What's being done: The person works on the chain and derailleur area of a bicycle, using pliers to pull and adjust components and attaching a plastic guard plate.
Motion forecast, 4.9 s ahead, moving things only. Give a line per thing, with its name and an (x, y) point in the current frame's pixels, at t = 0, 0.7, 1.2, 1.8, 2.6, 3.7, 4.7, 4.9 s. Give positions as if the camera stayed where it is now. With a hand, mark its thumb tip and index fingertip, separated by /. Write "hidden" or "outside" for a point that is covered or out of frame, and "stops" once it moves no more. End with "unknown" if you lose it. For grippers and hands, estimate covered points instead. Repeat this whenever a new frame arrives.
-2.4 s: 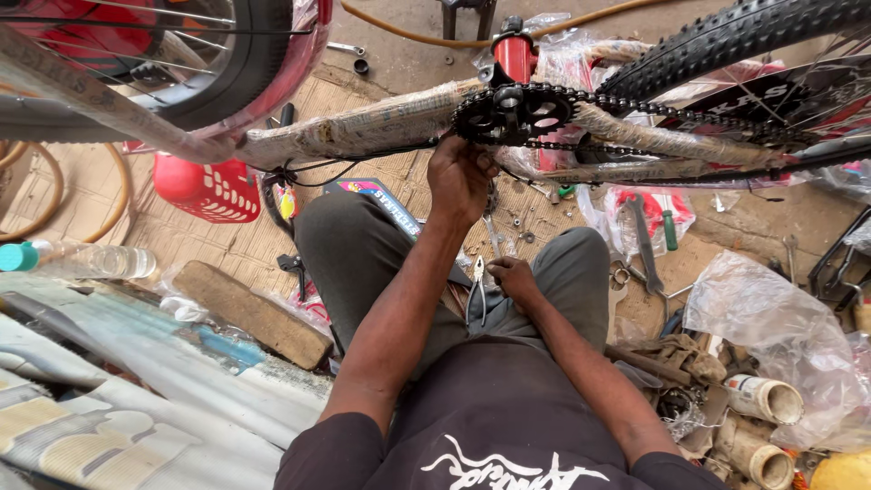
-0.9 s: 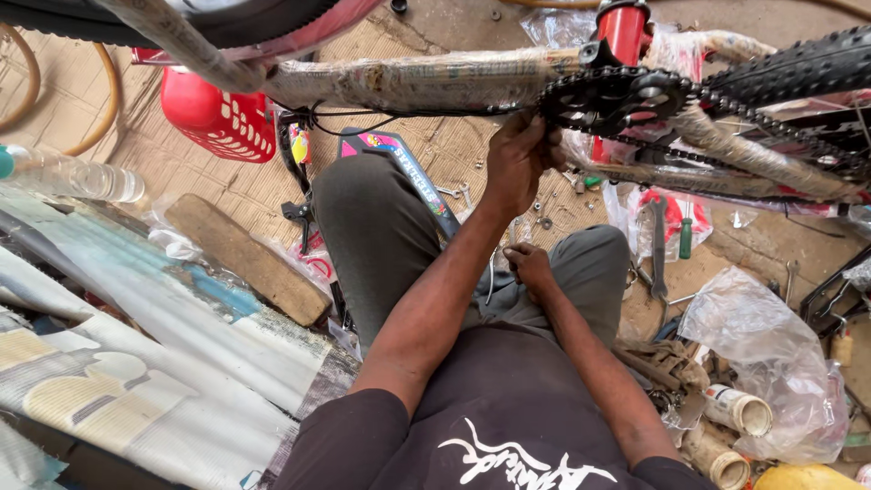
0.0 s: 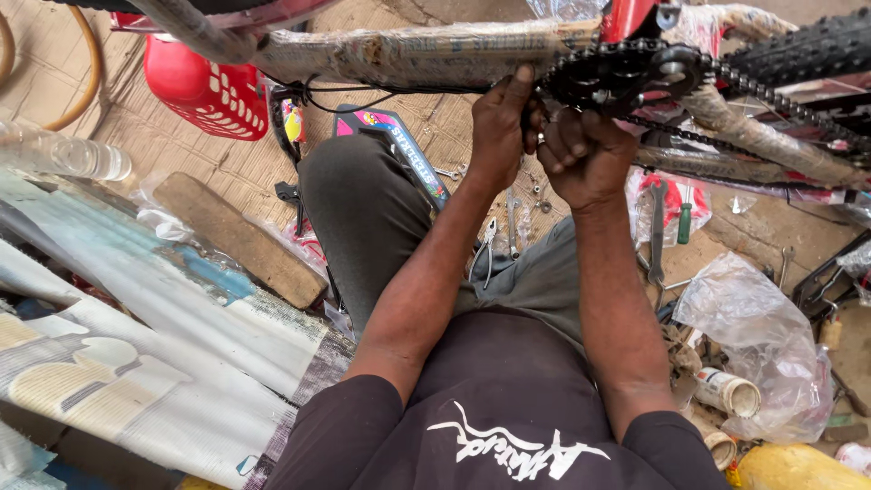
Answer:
small metal clamp with bolt: hidden hidden hidden hidden hidden hidden (540, 193) (534, 209)
left hand: (522, 69)/(534, 101) (513, 78)/(530, 100) (523, 81)/(533, 104) (522, 83)/(522, 105) (504, 83)/(506, 109) (462, 17)/(473, 34) (545, 189)/(530, 196) (535, 206)/(527, 218)
right hand: (591, 105)/(577, 130) (588, 95)/(564, 121) (590, 101)/(558, 110) (590, 99)/(568, 113) (573, 116)/(567, 135) (478, 170)/(478, 164) (540, 207)/(553, 198) (538, 219)/(547, 210)

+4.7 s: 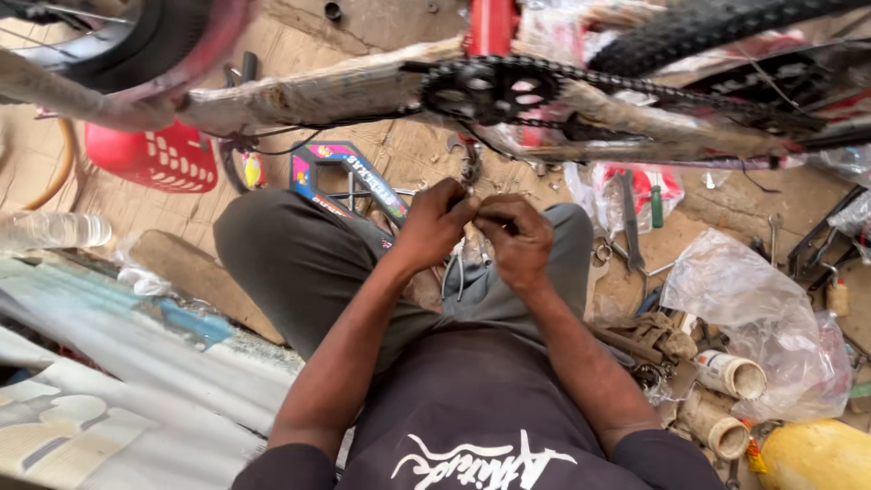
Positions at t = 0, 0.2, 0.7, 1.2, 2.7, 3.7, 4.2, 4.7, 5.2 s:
small metal clamp with bolt: (472, 199) (474, 216) (471, 216) (462, 228) (459, 225) (434, 216) (448, 171) (467, 111) (495, 24)
left hand: (477, 195)/(466, 203) (474, 213)/(470, 225) (463, 206)/(460, 220) (455, 214)/(454, 228) (458, 219)/(457, 232) (427, 213)/(432, 222) (401, 79)/(397, 60) (483, 29)/outside (490, 37)/outside
right hand: (475, 213)/(483, 203) (480, 225)/(485, 215) (476, 213)/(474, 205) (470, 223)/(467, 217) (461, 234)/(461, 221) (447, 222)/(442, 206) (429, 211)/(429, 198) (596, 75)/(606, 67) (521, 33)/(516, 11)

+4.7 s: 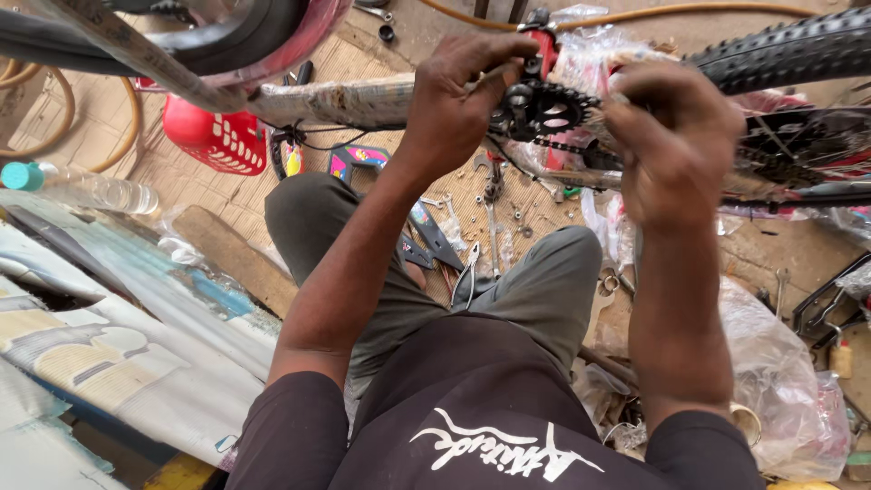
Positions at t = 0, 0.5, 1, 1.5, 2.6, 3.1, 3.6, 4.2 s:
small metal clamp with bolt: (492, 135) (522, 65) (549, 67) (547, 73) (545, 65) (548, 68) (561, 73) (537, 66)
left hand: (512, 67)/(527, 42) (518, 75)/(515, 44) (522, 86)/(534, 67) (516, 94)/(536, 77) (518, 75)/(533, 65) (524, 88)/(538, 70) (537, 88)/(545, 74) (527, 82)/(532, 70)
right hand: (604, 113)/(612, 107) (544, 74)/(541, 56) (542, 84)/(562, 31) (534, 90)/(558, 49) (537, 67)/(568, 38) (540, 82)/(569, 37) (550, 83)/(587, 42) (535, 77)/(546, 48)

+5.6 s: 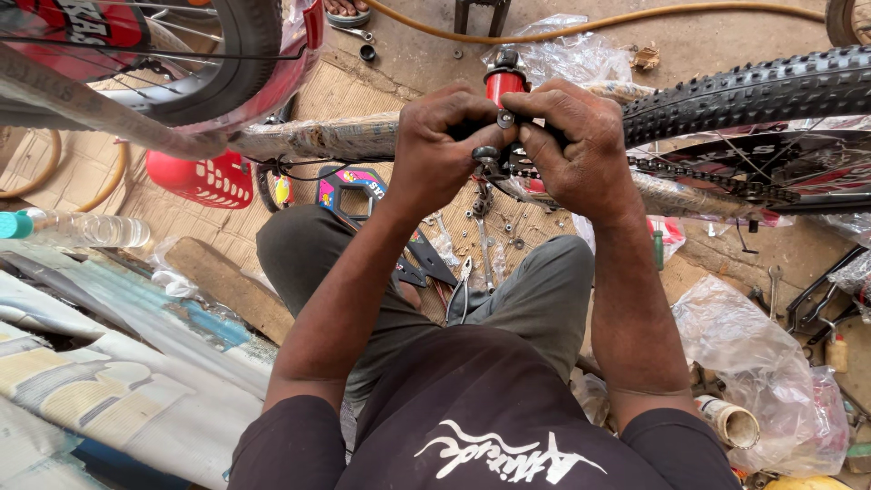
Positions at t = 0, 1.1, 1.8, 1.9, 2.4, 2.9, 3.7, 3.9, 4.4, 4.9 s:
small metal clamp with bolt: (505, 118) (501, 114) (467, 108) (469, 110) (474, 103) (483, 105) (489, 102) (490, 102) (501, 112) (501, 110)
left hand: (508, 130)/(502, 121) (489, 131)/(494, 122) (473, 126)/(470, 114) (475, 123)/(470, 115) (482, 115)/(480, 102) (484, 118)/(481, 102) (491, 116)/(491, 103) (496, 115)/(493, 98) (504, 126)/(501, 115) (502, 126)/(504, 110)
right hand: (523, 126)/(509, 99) (509, 125)/(512, 96) (489, 117)/(480, 91) (493, 117)/(482, 94) (504, 120)/(497, 83) (500, 117)/(501, 87) (499, 116)/(503, 90) (506, 114)/(506, 82) (518, 115)/(518, 97) (519, 115)/(517, 100)

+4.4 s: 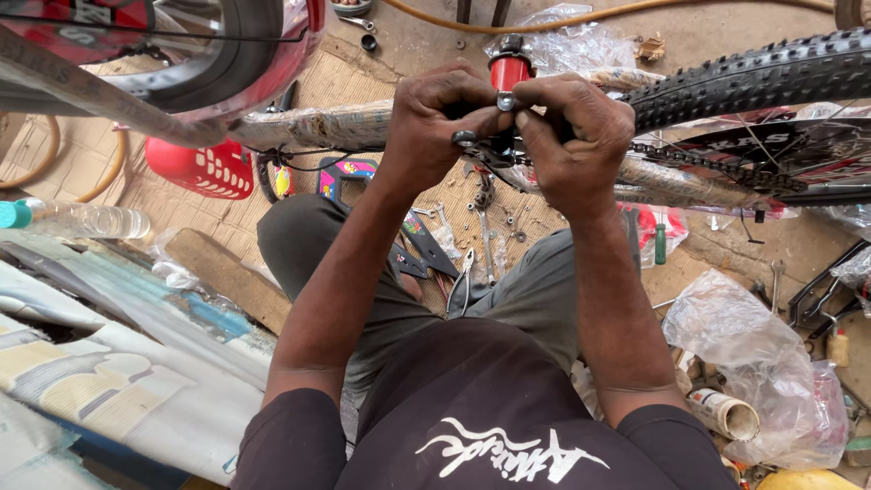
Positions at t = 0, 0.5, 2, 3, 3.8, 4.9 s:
small metal clamp with bolt: (505, 101) (505, 98) (510, 93) (515, 98) stops
right hand: (522, 104)/(522, 86) (524, 104)/(521, 88) (522, 100)/(528, 85) (523, 107)/(530, 92) (529, 106)/(538, 91) (538, 99)/(540, 87)

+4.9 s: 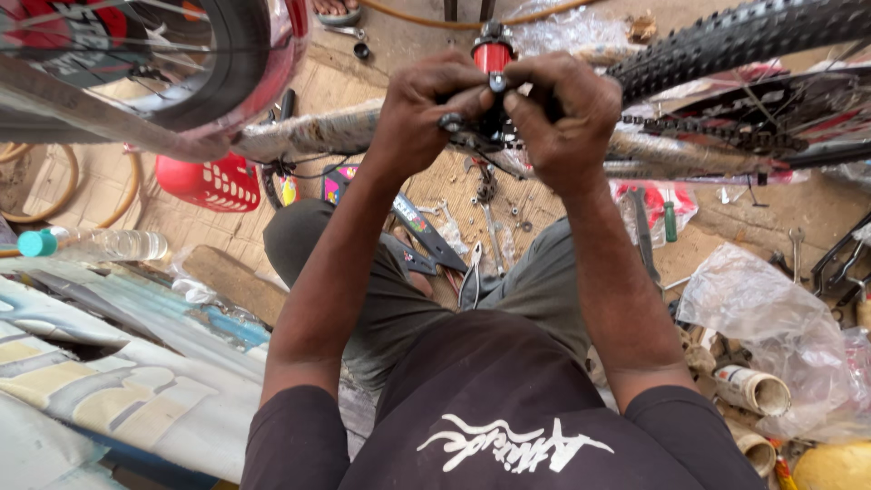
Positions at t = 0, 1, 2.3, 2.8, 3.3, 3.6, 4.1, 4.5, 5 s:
small metal clamp with bolt: (497, 82) (497, 79) (505, 88) (503, 83) (500, 82) (487, 76) (477, 81) (468, 85) (477, 78)
left hand: (491, 101)/(496, 86) (496, 95)/(489, 85) (497, 97)/(494, 89) (497, 100)/(492, 88) (486, 103)/(492, 90) (459, 94)/(478, 81) (463, 94)/(465, 76) (462, 94)/(461, 74) (465, 94)/(469, 75)
right hand: (513, 82)/(513, 70) (515, 82)/(513, 70) (519, 90)/(521, 75) (519, 90)/(520, 71) (502, 96)/(508, 72) (482, 80)/(492, 56) (462, 84)/(453, 60) (470, 84)/(468, 59) (475, 79)/(483, 53)

